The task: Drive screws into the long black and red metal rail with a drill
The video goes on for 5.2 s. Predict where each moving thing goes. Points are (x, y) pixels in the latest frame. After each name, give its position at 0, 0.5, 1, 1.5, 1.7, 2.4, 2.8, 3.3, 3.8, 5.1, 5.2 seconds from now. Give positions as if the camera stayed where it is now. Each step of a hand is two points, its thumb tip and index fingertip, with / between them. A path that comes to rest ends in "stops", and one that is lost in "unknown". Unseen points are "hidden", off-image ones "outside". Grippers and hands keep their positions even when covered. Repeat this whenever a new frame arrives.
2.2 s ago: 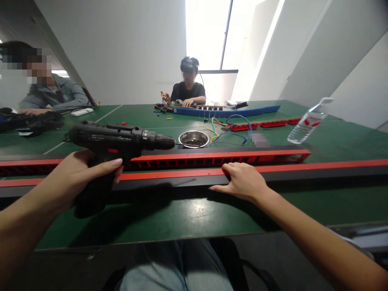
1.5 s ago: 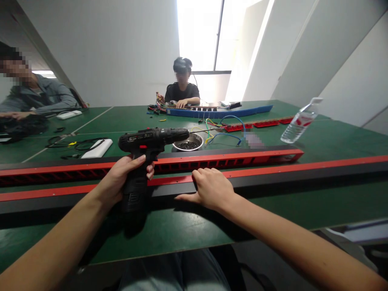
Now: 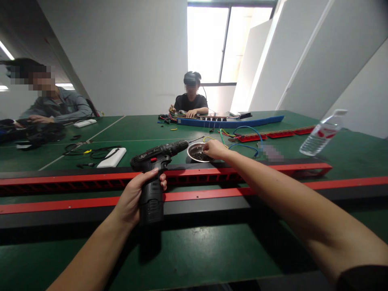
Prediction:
black cordless drill: (153, 172) (153, 173) (154, 175) (154, 175) (154, 175) (155, 175) (158, 178) stops
small dark screw: hidden hidden hidden hidden hidden (209, 148) (219, 151) (224, 152) stops
left hand: (159, 172)/(163, 173) (161, 173)/(163, 176) (161, 174)/(165, 177) (162, 176)/(164, 177) (162, 176)/(164, 178) (164, 177)/(165, 178) (168, 180)/(168, 180) stops
right hand: (204, 154)/(204, 154) (201, 162)/(200, 160) (199, 154)/(203, 157) (202, 154)/(202, 156) (200, 151)/(204, 158) (206, 150)/(210, 156) (217, 153)/(218, 155) (225, 148)/(224, 153) (222, 149)/(221, 156) stops

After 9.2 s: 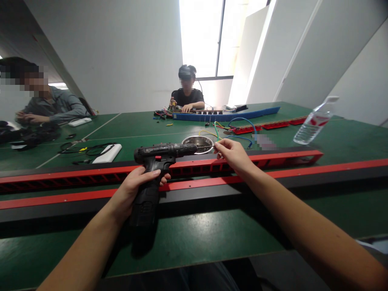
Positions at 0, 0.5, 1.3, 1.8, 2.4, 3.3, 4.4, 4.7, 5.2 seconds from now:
black cordless drill: (152, 171) (152, 170) (151, 170) (150, 168) (117, 154) (165, 128) hidden hidden (172, 161)
long black and red metal rail: (191, 192) (191, 192) (191, 192) (191, 192) (191, 192) (191, 192) (196, 190) (200, 190) (198, 192)
small dark screw: (213, 145) (213, 145) (213, 144) (214, 143) (194, 171) (186, 184) (188, 185) hidden hidden
left hand: (163, 172)/(166, 170) (162, 171)/(165, 169) (162, 172)/(166, 171) (161, 172)/(162, 168) (119, 169)/(123, 157) (141, 138)/(143, 125) unknown
right hand: (212, 143)/(216, 150) (213, 143)/(216, 150) (214, 143)/(216, 150) (214, 143)/(215, 146) (200, 176)/(198, 178) (193, 175)/(198, 180) (273, 172)/(273, 174) (270, 171)/(268, 172) (228, 177)/(228, 178)

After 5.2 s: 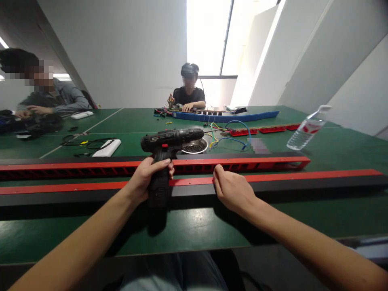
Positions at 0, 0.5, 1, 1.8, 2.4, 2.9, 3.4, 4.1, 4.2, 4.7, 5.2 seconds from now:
small dark screw: hidden hidden hidden hidden hidden (211, 143) (219, 141) stops
left hand: (171, 162)/(171, 166) (162, 162)/(163, 165) (162, 162)/(164, 164) (163, 162)/(165, 164) (163, 162)/(166, 165) (166, 165)/(167, 166) (169, 168)/(169, 166) stops
right hand: (217, 177)/(217, 178) (196, 143)/(197, 144) (193, 153)/(190, 150) (194, 148)/(194, 146) (194, 152)/(194, 152) (211, 142)/(212, 147) (219, 138)/(220, 145) (220, 138)/(221, 148) stops

